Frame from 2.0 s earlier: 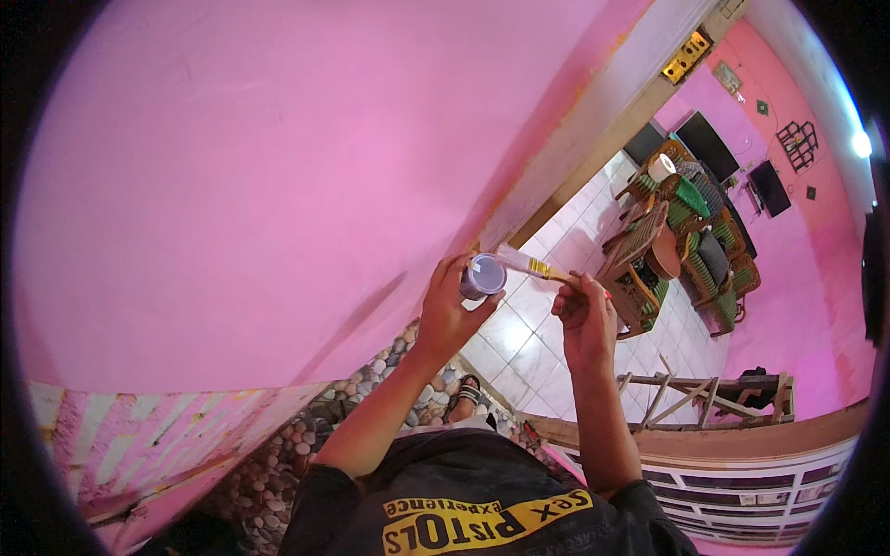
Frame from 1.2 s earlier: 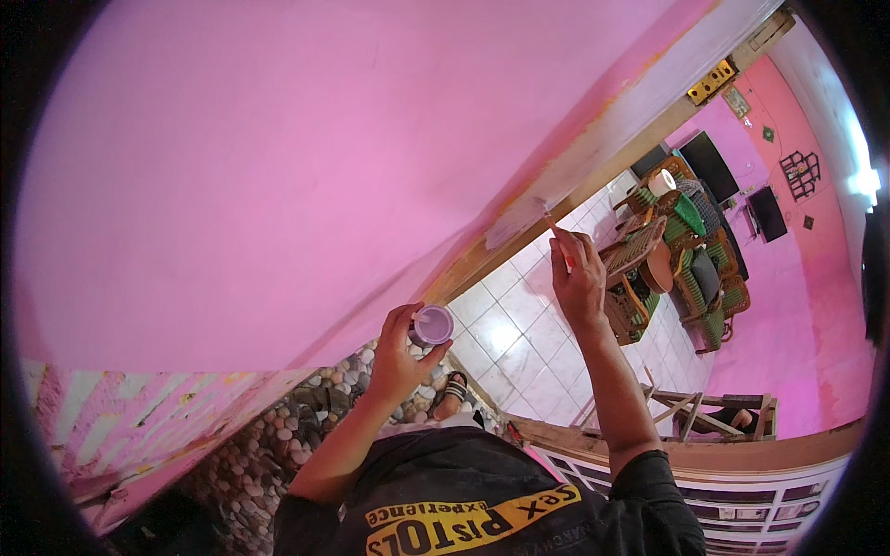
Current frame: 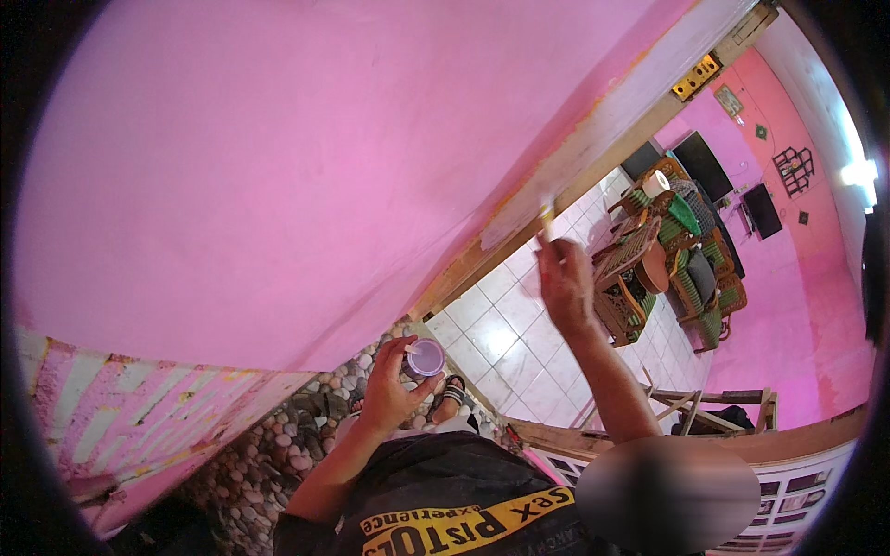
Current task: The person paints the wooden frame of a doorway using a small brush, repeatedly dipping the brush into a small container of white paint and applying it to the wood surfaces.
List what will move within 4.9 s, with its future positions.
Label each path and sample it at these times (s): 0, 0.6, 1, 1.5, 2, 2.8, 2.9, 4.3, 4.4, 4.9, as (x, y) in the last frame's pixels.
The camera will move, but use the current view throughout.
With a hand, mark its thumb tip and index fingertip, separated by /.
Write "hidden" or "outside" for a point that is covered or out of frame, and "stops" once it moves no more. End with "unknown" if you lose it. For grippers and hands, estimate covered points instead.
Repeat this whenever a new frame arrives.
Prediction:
small paint cup: (423, 359) (422, 354) (422, 351) (424, 349) (420, 352) (421, 346) (422, 343) (435, 330) (440, 324) (479, 299)
wooden-handled paintbrush: (549, 229) (557, 220) (533, 239) (511, 250) (518, 243) (585, 237) (557, 278) (493, 332) (501, 328) (543, 311)
left hand: (440, 376)/(415, 341) (439, 373)/(416, 337) (440, 368)/(417, 332) (440, 368)/(419, 333) (436, 371)/(413, 336) (437, 367)/(413, 329) (436, 364)/(414, 324) (448, 351)/(428, 308) (452, 343)/(433, 301) (494, 318)/(476, 274)
right hand: (535, 255)/(545, 243) (543, 251)/(549, 229) (530, 257)/(530, 242) (507, 263)/(508, 248) (516, 253)/(516, 240) (588, 251)/(592, 236) (583, 281)/(581, 275) (500, 325)/(506, 323) (518, 321)/(520, 320) (578, 305)/(563, 306)

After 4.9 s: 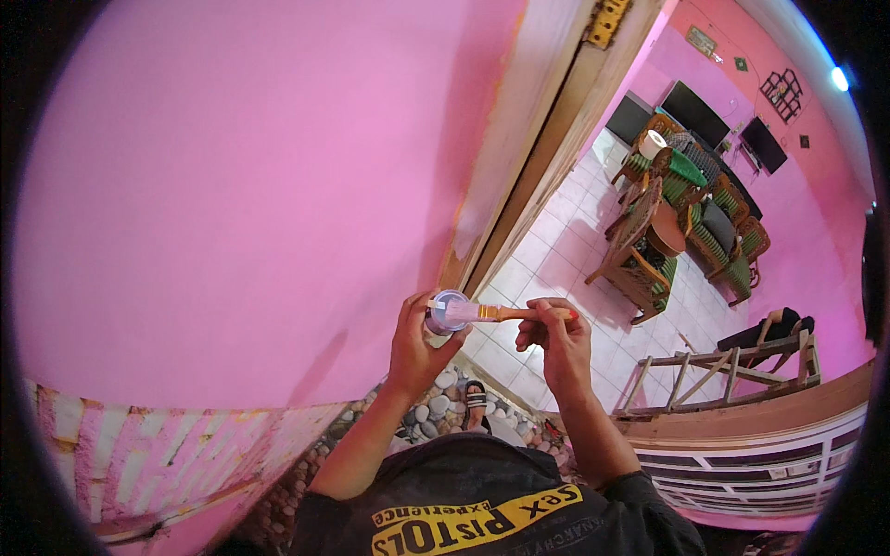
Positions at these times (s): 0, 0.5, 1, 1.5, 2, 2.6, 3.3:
small paint cup: (446, 313) (471, 266) (452, 286) (436, 323) (436, 339) stops
wooden-handled paintbrush: (510, 314) (548, 260) (569, 157) (560, 158) (569, 142) (562, 155) (636, 48)
left hand: (466, 329)/(439, 290) (492, 284)/(466, 250) (473, 299)/(442, 272) (456, 332)/(424, 311) (458, 349)/(425, 326) (457, 345)/(424, 323) (447, 353)/(422, 332)
right hand: (545, 301)/(532, 305) (583, 252)/(567, 254) (584, 153)/(578, 152) (570, 156)/(571, 158) (588, 151)/(581, 148) (582, 160)/(573, 158) (663, 65)/(647, 62)

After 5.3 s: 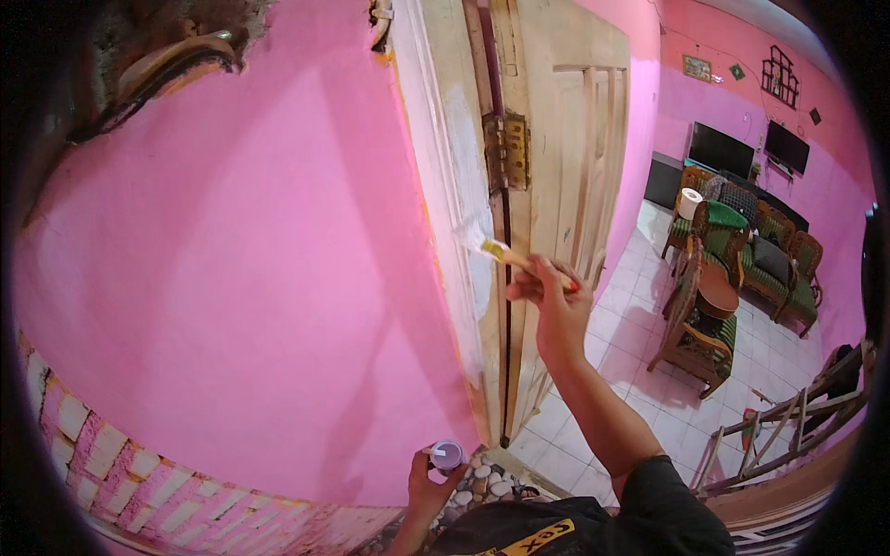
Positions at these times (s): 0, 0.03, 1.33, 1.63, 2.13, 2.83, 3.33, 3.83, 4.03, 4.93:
wooden-handled paintbrush: (519, 260) (519, 265) (550, 159) (527, 199) (517, 44) (477, 37) (516, 24) (537, 184) (539, 34) (521, 161)
right hand: (550, 250)/(535, 248) (558, 251)/(542, 248) (581, 179)/(562, 175) (554, 201)/(536, 198) (526, 78)/(529, 42) (503, 77)/(487, 38) (542, 68)/(525, 29) (552, 205)/(534, 170) (557, 71)/(545, 36) (546, 177)/(528, 146)

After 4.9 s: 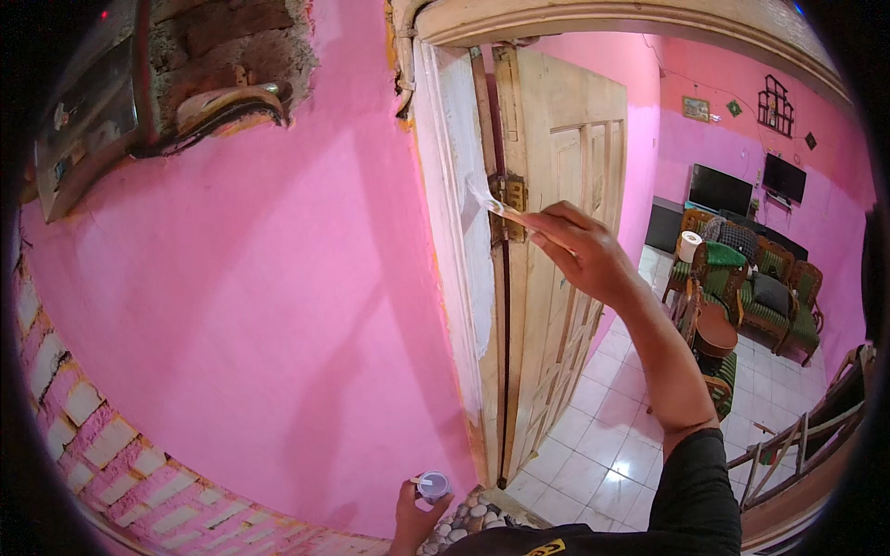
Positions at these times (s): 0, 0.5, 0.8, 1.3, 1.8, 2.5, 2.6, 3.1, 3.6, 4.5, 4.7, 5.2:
small paint cup: (432, 486) (441, 484) (436, 486) (435, 489) (439, 486) (435, 487) (439, 484) (439, 487) (442, 489) (446, 494) stops
wooden-handled paintbrush: (520, 218) (525, 224) (523, 116) (532, 146) (515, 93) (501, 81) (497, 90) (516, 116) (522, 111) (517, 376) (519, 340) (523, 334)
left hand: (454, 496)/(428, 478) (461, 495)/(435, 476) (456, 497)/(431, 479) (456, 499)/(431, 479) (458, 496)/(433, 478) (455, 495)/(430, 477) (456, 495)/(432, 477) (459, 495)/(436, 478) (460, 501)/(437, 483) (463, 506)/(440, 483) (462, 510)/(439, 488) (464, 511)/(440, 491)
right hand: (542, 232)/(526, 206) (543, 240)/(528, 215) (545, 147)/(534, 116) (548, 181)/(535, 151) (532, 112)/(524, 88) (517, 104)/(502, 75) (510, 119)/(495, 93) (537, 128)/(519, 101) (537, 137)/(521, 110) (524, 387)/(515, 376) (534, 358)/(525, 345) (534, 355)/(527, 337)

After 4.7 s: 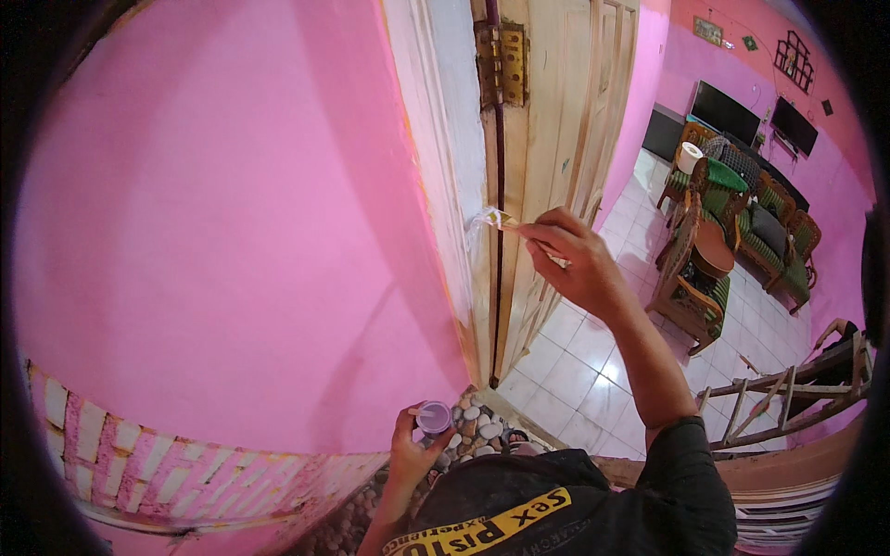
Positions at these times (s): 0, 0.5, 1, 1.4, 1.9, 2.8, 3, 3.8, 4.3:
wooden-handled paintbrush: (517, 229) (523, 222) (504, 311) (509, 234) (519, 296) (523, 279) (518, 212) (521, 220) (524, 270)
right hand: (536, 252)/(525, 235) (537, 249)/(528, 226) (513, 327)/(507, 310) (521, 258)/(517, 236) (531, 303)/(521, 290) (536, 289)/(522, 272) (533, 231)/(519, 212) (537, 238)/(525, 221) (538, 279)/(528, 264)

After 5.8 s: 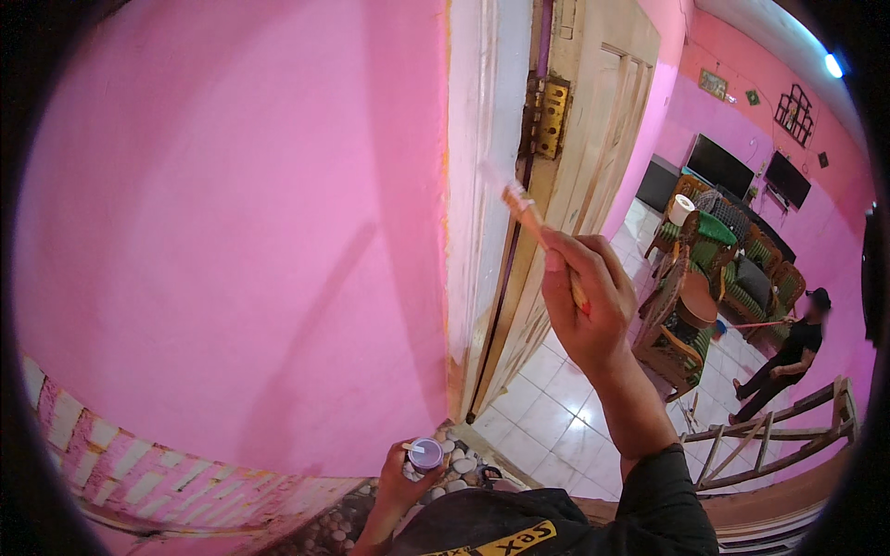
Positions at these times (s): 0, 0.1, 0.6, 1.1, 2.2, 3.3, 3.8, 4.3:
small paint cup: (424, 456) (422, 458) (421, 456) (424, 445) (441, 440) (428, 432) (431, 428) (425, 418)
wooden-handled paintbrush: (538, 231) (533, 240) (507, 267) (500, 319) (518, 236) (439, 431) (436, 424) (486, 417)
left hand: (445, 468)/(420, 444) (444, 470)/(419, 445) (441, 470)/(417, 444) (443, 459)/(418, 432) (462, 452)/(439, 426) (440, 449)/(420, 412) (442, 446)/(420, 408) (442, 436)/(419, 401)
right hand: (548, 257)/(549, 237) (544, 266)/(542, 246) (518, 285)/(515, 266) (513, 332)/(511, 318) (531, 264)/(529, 241) (447, 427)/(459, 425) (439, 423)/(452, 419) (507, 405)/(506, 410)

